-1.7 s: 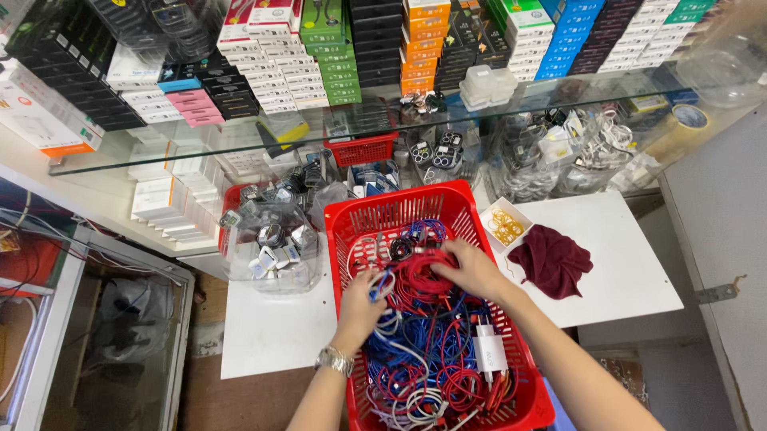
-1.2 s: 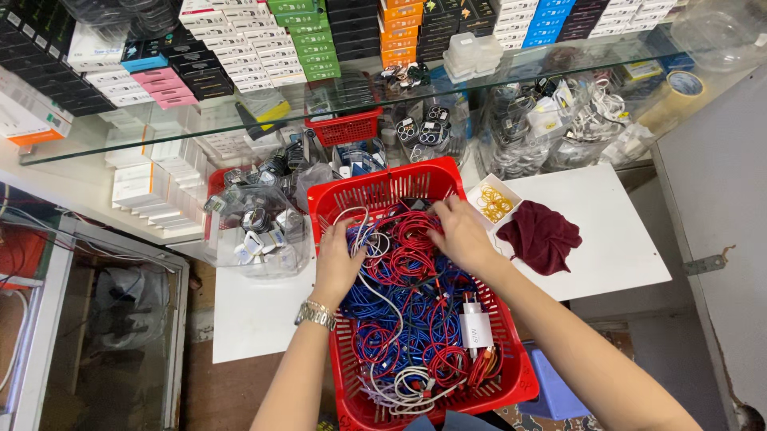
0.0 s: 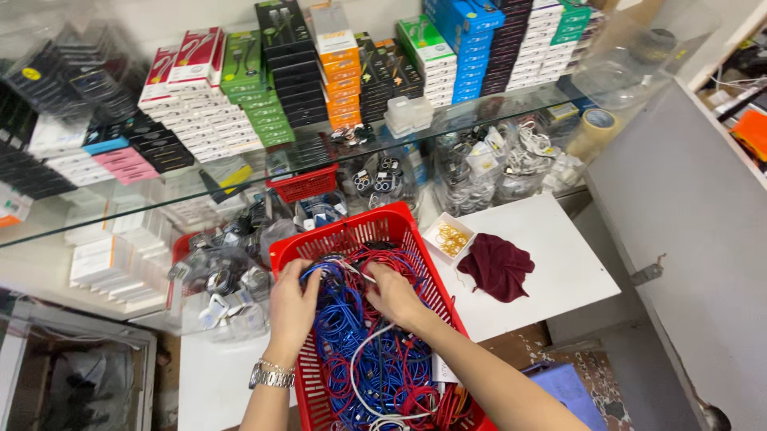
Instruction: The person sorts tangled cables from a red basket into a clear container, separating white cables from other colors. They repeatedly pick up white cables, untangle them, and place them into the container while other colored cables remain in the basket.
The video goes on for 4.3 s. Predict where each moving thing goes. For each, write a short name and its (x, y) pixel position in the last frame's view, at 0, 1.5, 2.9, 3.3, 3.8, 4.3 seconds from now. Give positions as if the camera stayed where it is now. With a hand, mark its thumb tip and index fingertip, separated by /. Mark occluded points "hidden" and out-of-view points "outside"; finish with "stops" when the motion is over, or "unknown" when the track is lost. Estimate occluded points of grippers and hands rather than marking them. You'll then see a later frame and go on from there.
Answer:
clear plastic container of short cables: (527, 153) (527, 153) (554, 168) (523, 220) (520, 267) (521, 250)
maroon cloth: (497, 266) (497, 266) (497, 266) (543, 250) (564, 229) (564, 229)
long white cable: (366, 335) (392, 273) stops
bunch of blue cables: (348, 323) hidden (364, 314) stops
left hand: (318, 275)/(311, 273) (555, 216)/(546, 203) (519, 173)/(501, 151) (478, 222)/(462, 197) (485, 269)/(467, 243) (476, 229)/(465, 218)
right hand: (370, 296)/(367, 278) (578, 167)/(581, 169) (616, 172)/(605, 168) (520, 269)/(516, 252) (549, 229)/(539, 231) (490, 254)/(497, 250)

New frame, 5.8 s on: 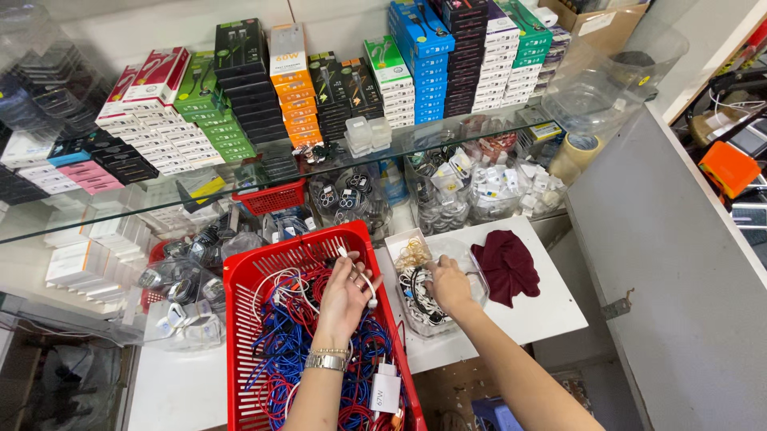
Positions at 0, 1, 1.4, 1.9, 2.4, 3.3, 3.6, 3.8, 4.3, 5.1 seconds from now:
bunch of short white cables: (358, 277) (394, 262) (391, 260) (399, 268) (380, 263) (376, 254) (353, 259) (360, 280) (407, 286) (381, 255)
left hand: (349, 259)/(356, 257) (379, 252)/(392, 251) (379, 243)/(396, 246) (379, 258)/(398, 253) (354, 251)/(364, 235) (369, 240)/(379, 240) (347, 245)/(352, 244) (354, 263)/(360, 262) (406, 272)/(416, 268) (376, 242)/(389, 239)
right hand: (429, 283)/(429, 268) (426, 281)/(423, 273) (421, 287)/(418, 281) (430, 222)/(420, 221) (416, 252)/(406, 248) (394, 261)/(388, 262) (413, 279)/(413, 274) (418, 306)/(422, 298) (424, 234)/(415, 229) (404, 276)/(408, 261)

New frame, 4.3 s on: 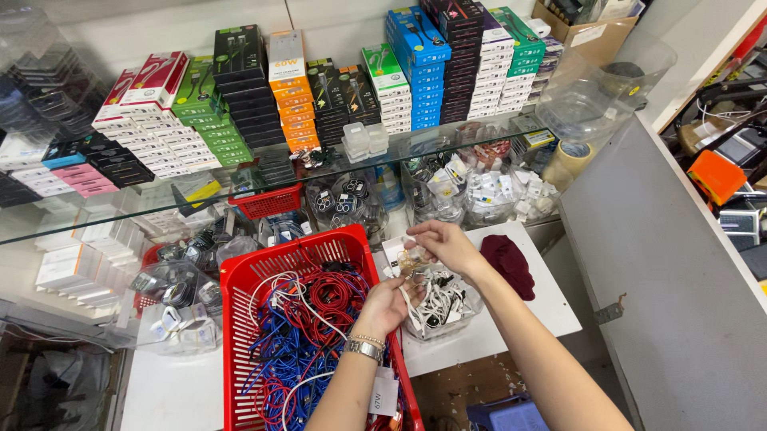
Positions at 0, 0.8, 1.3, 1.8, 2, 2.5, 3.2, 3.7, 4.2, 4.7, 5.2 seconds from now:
bunch of short white cables: (403, 291) (377, 261) (341, 276) (379, 291) (402, 284) (385, 271) (384, 276) (367, 276) (377, 284) (381, 282) (373, 260)
white adapter cable with blue tip: hidden hidden hidden hidden hidden hidden hidden hidden (426, 246) (404, 267) (407, 204)
left hand: (401, 278)/(411, 274) (372, 247)/(384, 245) (330, 255)/(343, 258) (377, 267)/(387, 266) (399, 270)/(414, 271) (377, 249)/(388, 249) (392, 269)/(398, 276) (371, 266)/(379, 271) (392, 269)/(389, 278) (396, 270)/(389, 283) (380, 242)/(385, 248)
right hand: (419, 239)/(410, 235) (400, 281)/(404, 266) (424, 293)/(421, 290) (424, 268)/(428, 271) (413, 256)/(418, 254) (403, 298)/(411, 290) (395, 255)/(391, 248) (424, 308)/(427, 301) (423, 250)/(430, 258) (410, 243)/(407, 245) (428, 198)/(422, 198)

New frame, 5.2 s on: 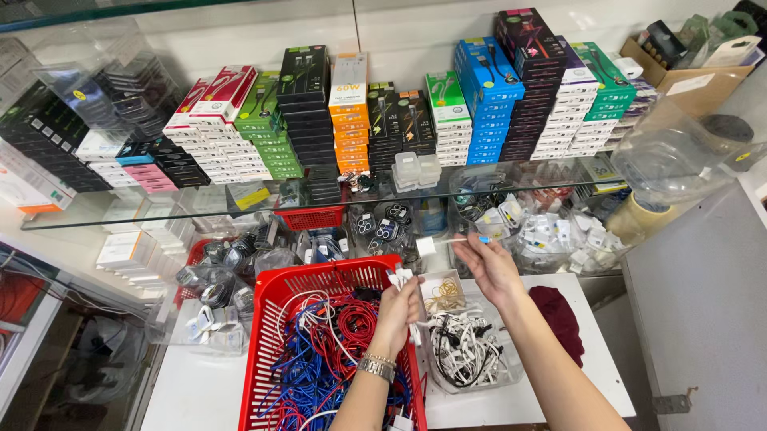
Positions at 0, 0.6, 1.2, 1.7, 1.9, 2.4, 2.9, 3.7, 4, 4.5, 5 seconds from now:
bunch of short white cables: (405, 297) (435, 254) (422, 299) (422, 304) (443, 298) (428, 271) (451, 158) (433, 265) (425, 302) (418, 329) (417, 328)
white adapter cable with blue tip: (451, 242) (461, 175) (471, 172) stops
short black cable: hidden hidden hidden (451, 318) (461, 299) (485, 248) (500, 161) stops
left hand: (415, 279)/(420, 286) (442, 240)/(452, 242) (429, 282)/(439, 285) (445, 304)/(446, 298) (463, 318)/(463, 311) (450, 284)/(445, 276) (458, 165)/(452, 163) (441, 256)/(451, 261) (431, 294)/(441, 291) (425, 317)/(436, 314) (424, 316)/(435, 312)
right hand: (474, 239)/(468, 238) (491, 166)/(485, 165) (445, 352)/(448, 357) (465, 333)/(469, 334) (473, 315)/(473, 313) (521, 250)/(515, 249) (541, 160)/(540, 154) (464, 315)/(466, 316) (460, 333)/(464, 317) (467, 316)/(478, 313) (467, 323)/(471, 326)

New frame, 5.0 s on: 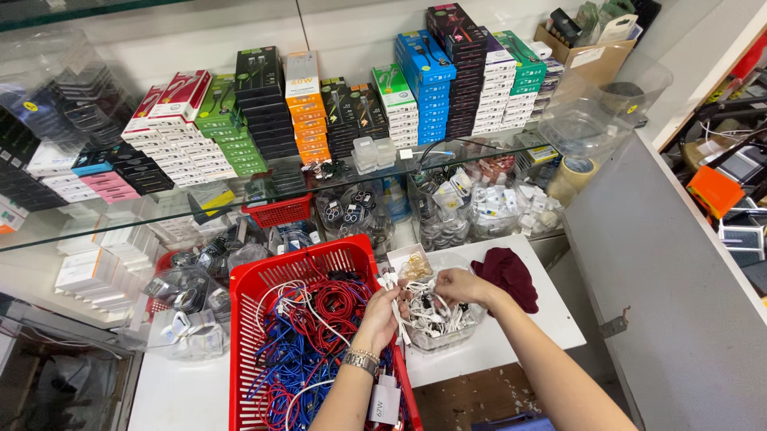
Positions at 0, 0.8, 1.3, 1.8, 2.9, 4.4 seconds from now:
bunch of short white cables: (393, 299) (390, 273) (377, 285) (380, 293) (397, 278) (417, 288)
left hand: (398, 287)/(407, 283) (396, 271)/(407, 269) (373, 271)/(383, 273) (374, 271)/(388, 275) (408, 272)/(416, 274) (422, 293)/(426, 304)
right hand: (437, 289)/(442, 292) (404, 295)/(409, 295) (438, 276)/(438, 274) (422, 274)/(421, 273) (427, 289)/(424, 297) (419, 255)/(429, 245)

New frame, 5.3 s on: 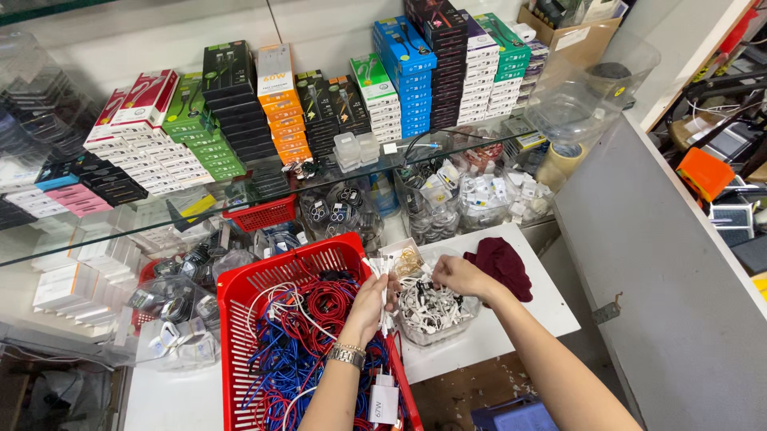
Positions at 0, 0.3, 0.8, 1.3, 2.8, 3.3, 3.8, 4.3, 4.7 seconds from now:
bunch of short white cables: (383, 287) (392, 274) (388, 251) (372, 254) (383, 271) (403, 270) (374, 284) (381, 286) (397, 276)
left hand: (386, 275)/(396, 278) (390, 267)/(404, 272) (397, 245)/(403, 252) (366, 235)/(377, 243) (385, 254)/(391, 258) (412, 267)/(413, 283) (378, 273)/(386, 279) (381, 275)/(389, 279) (394, 257)/(411, 275)
right hand: (434, 277)/(440, 277) (411, 261)/(409, 265) (406, 261)/(402, 254) (438, 303)/(437, 300) (401, 302)/(406, 295) (396, 261)/(399, 253) (414, 288)/(417, 286) (425, 269)/(431, 265) (400, 263)/(400, 267)

